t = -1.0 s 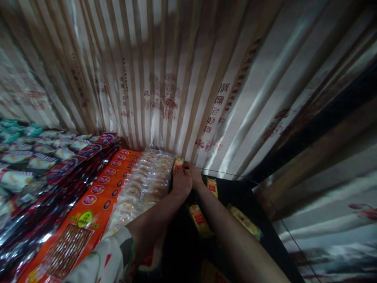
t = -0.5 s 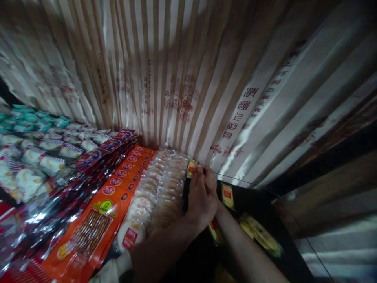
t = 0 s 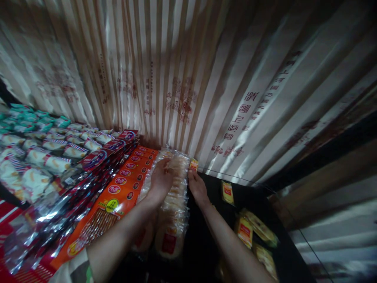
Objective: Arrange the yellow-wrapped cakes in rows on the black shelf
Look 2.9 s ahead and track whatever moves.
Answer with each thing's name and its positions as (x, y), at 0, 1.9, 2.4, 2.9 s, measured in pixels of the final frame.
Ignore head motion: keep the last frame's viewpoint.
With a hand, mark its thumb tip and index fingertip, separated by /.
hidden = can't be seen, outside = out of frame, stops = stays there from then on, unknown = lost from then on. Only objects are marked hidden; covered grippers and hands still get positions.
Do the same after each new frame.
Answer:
left hand: (169, 170)/(169, 159) (173, 227)/(167, 201) (168, 227)/(163, 202) (143, 200)/(145, 181)

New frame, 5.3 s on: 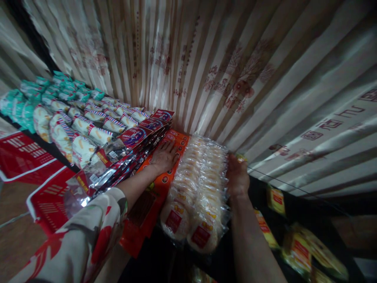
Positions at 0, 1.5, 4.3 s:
left hand: (178, 156)/(177, 148) (153, 211)/(157, 193) (251, 194)/(241, 183)

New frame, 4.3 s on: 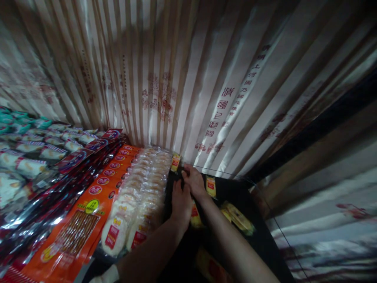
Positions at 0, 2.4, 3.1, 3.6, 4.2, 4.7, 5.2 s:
yellow-wrapped cake: (195, 215) (175, 166) stops
yellow-wrapped cake: (211, 186) (211, 186) (211, 187) (191, 192) (174, 173) stops
left hand: (186, 187)/(182, 180) (184, 176)/(187, 171) (192, 193)/(196, 190) (186, 196)/(193, 194) (178, 185)/(175, 177) (177, 182)/(174, 175) (194, 218)/(197, 211)
right hand: (185, 173)/(183, 168) (176, 172)/(177, 166) (212, 187)/(214, 183) (191, 193)/(192, 189) (176, 176)/(177, 169) (175, 176)/(177, 167) (210, 201)/(203, 195)

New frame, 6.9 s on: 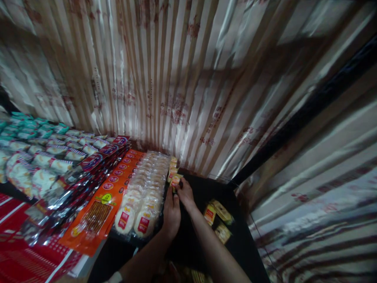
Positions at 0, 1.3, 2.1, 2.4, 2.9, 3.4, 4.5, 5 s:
yellow-wrapped cake: (209, 215) (209, 215) (190, 221) (188, 223) (176, 193) (170, 185) stops
yellow-wrapped cake: (223, 233) (223, 233) (223, 233) (223, 233) (223, 233) (223, 233) (217, 242) (191, 263)
right hand: (177, 184)/(177, 178) (184, 194)/(182, 185) (195, 218)/(190, 207) (192, 220)/(187, 218) (177, 199)/(177, 198) (173, 191)/(173, 188) (223, 235)/(218, 226) (196, 264)/(193, 245)

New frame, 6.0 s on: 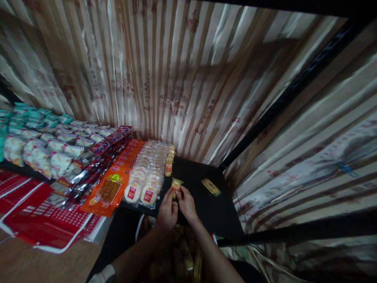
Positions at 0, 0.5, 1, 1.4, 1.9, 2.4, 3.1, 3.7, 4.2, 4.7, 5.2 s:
yellow-wrapped cake: (176, 186) (169, 174) stops
yellow-wrapped cake: (211, 187) (211, 187) (211, 187) (208, 185) (183, 203) (177, 196) (168, 178) stops
left hand: (174, 203)/(175, 190) (173, 187)/(171, 179) (171, 184)/(169, 178) (177, 192)/(174, 184) (177, 208)/(182, 195) (174, 205)/(174, 194) (172, 201)/(172, 186) (169, 200)/(169, 187) stops
right hand: (178, 192)/(176, 187) (172, 177)/(171, 171) (171, 177)/(172, 170) (209, 188)/(209, 181) (185, 203)/(182, 197) (179, 195)/(178, 193) (170, 181)/(172, 174) (170, 182)/(169, 175) (171, 182)/(172, 174) (175, 172)/(175, 168) unknown

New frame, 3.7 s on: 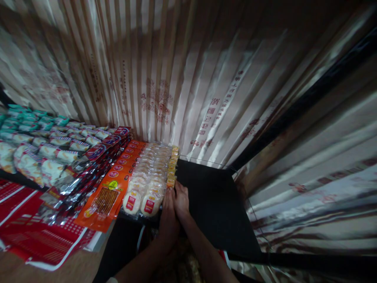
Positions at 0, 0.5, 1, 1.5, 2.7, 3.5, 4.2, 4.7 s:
yellow-wrapped cake: hidden hidden hidden hidden (162, 242) (171, 262) (190, 238) (177, 197)
left hand: (172, 210)/(172, 194) (172, 210)/(172, 195) (172, 209)/(171, 194) (172, 211)/(171, 195) (158, 250)/(158, 231) (167, 261)/(173, 255) (188, 234)/(187, 221) (174, 228)/(177, 208)
right hand: (173, 189)/(172, 181) (174, 189)/(175, 180) (179, 179)/(179, 173) unknown

